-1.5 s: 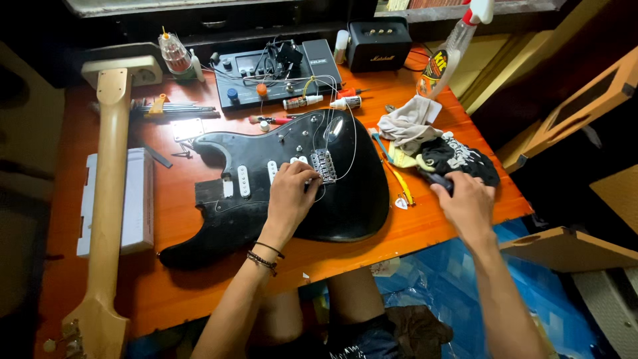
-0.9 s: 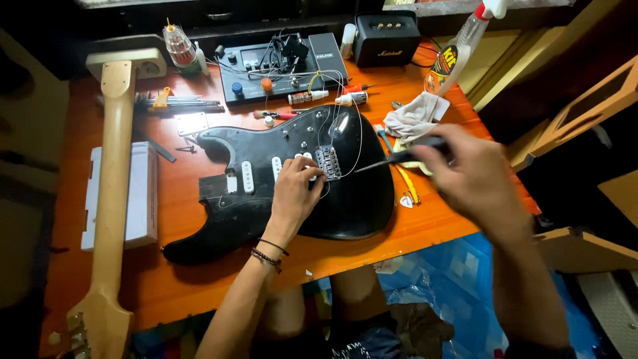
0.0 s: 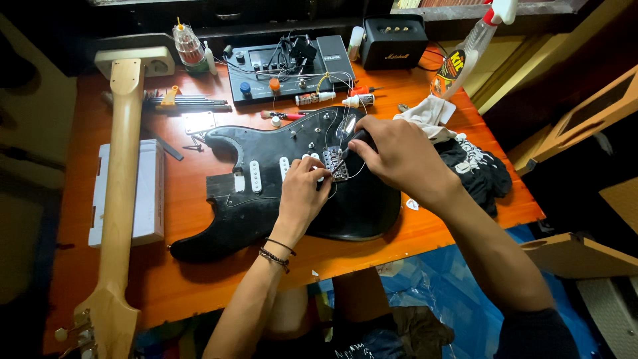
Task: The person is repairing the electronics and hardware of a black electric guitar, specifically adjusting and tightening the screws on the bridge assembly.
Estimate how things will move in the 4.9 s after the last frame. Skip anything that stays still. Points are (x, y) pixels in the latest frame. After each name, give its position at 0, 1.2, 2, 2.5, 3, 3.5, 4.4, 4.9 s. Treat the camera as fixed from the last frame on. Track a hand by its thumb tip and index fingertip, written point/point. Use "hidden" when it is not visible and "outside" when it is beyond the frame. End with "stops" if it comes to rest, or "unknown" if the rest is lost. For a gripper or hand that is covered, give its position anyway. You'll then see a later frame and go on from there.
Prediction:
black-handled screwdriver: (350, 148) (341, 157) (334, 162) stops
right hand: (353, 142)/(356, 132) (335, 131)/(356, 130) (330, 141)/(340, 124) (332, 144)/(348, 133) (326, 137)/(358, 133) (329, 146)/(335, 128) (329, 146)/(342, 131) (320, 144)/(349, 136)

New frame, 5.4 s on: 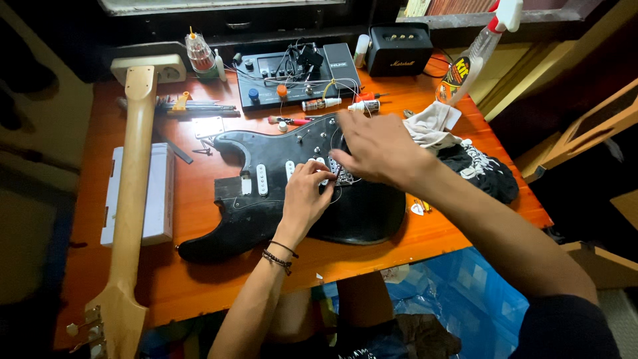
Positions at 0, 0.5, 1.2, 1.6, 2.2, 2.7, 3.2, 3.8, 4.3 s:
right hand: (333, 148)/(348, 129) (330, 141)/(357, 138) (330, 147)/(343, 138) (325, 147)/(345, 137) (337, 155)/(341, 136) (329, 148)/(351, 141) (332, 151)/(349, 138) (327, 147)/(354, 145) (330, 150)/(352, 139)

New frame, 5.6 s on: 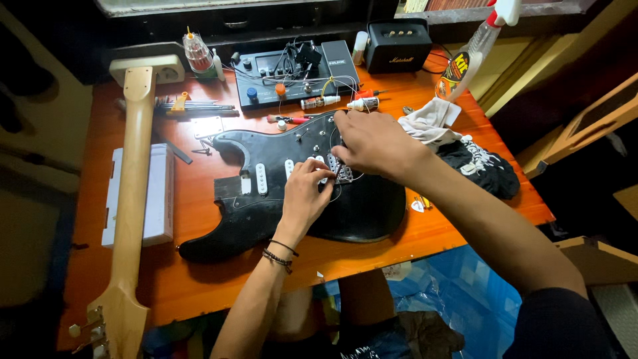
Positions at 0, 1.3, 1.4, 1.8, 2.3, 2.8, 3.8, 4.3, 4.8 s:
black-handled screwdriver: (341, 166) (391, 135) (405, 140) (440, 155) (489, 160) (424, 193) (355, 169) (359, 180) (354, 174)
right hand: (334, 147)/(344, 130) (393, 130)/(403, 126) (403, 131)/(414, 131) (441, 145)/(449, 148) (477, 143)/(464, 157) (418, 195)/(423, 194) (342, 167)/(339, 162) (337, 171)/(334, 170) (338, 172)/(334, 170)

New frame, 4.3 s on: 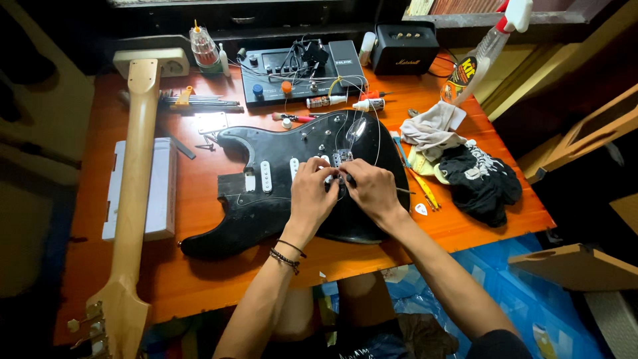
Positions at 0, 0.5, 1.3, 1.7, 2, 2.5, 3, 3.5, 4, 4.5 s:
black-handled screwdriver: (365, 182) (360, 176) (376, 141) (360, 138) (355, 141) (356, 143) (355, 144) (351, 156) stops
right hand: (343, 172)/(340, 171) (344, 174)/(340, 171) (361, 152)/(357, 140) (352, 143)/(353, 124) (351, 142)/(353, 126) (351, 137)/(353, 122) (349, 140)/(352, 127) (337, 147)/(363, 139) (343, 130)/(361, 119) (340, 140)/(353, 127)

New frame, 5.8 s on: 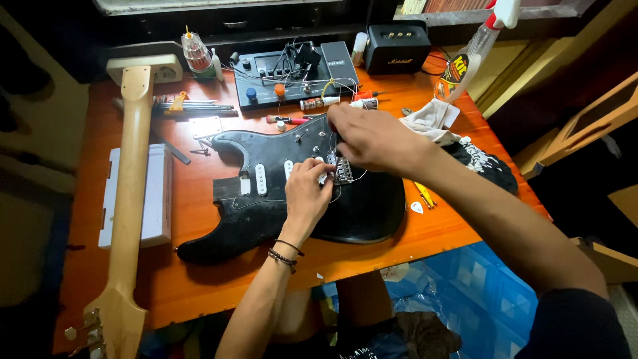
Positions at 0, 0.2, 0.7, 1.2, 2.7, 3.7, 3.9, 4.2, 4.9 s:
right hand: (338, 146)/(337, 123) (323, 135)/(358, 133) (331, 136)/(341, 126) (332, 139)/(362, 135) (339, 138)/(351, 127) (325, 141)/(349, 135) (339, 149)/(342, 131) (345, 150)/(344, 123) (334, 145)/(354, 132)

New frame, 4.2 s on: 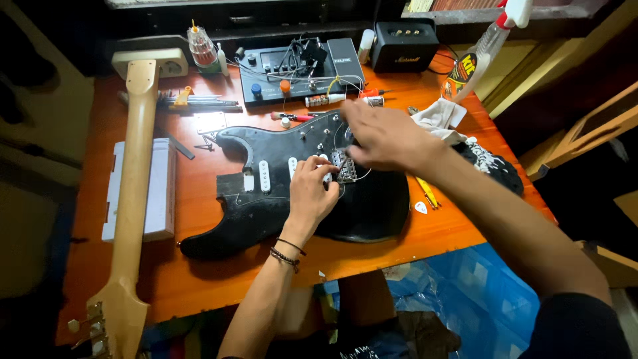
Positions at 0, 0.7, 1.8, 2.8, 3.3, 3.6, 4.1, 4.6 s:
black-handled screwdriver: (350, 147) (347, 158) (345, 159) (345, 159) (346, 156) (347, 147) (344, 153) (347, 154)
right hand: (351, 148)/(350, 121) (339, 143)/(360, 130) (331, 143)/(364, 139) (336, 145)/(354, 134) (336, 134)/(361, 131) (344, 149)/(352, 129) (339, 139)/(353, 130) (342, 143)/(360, 136)

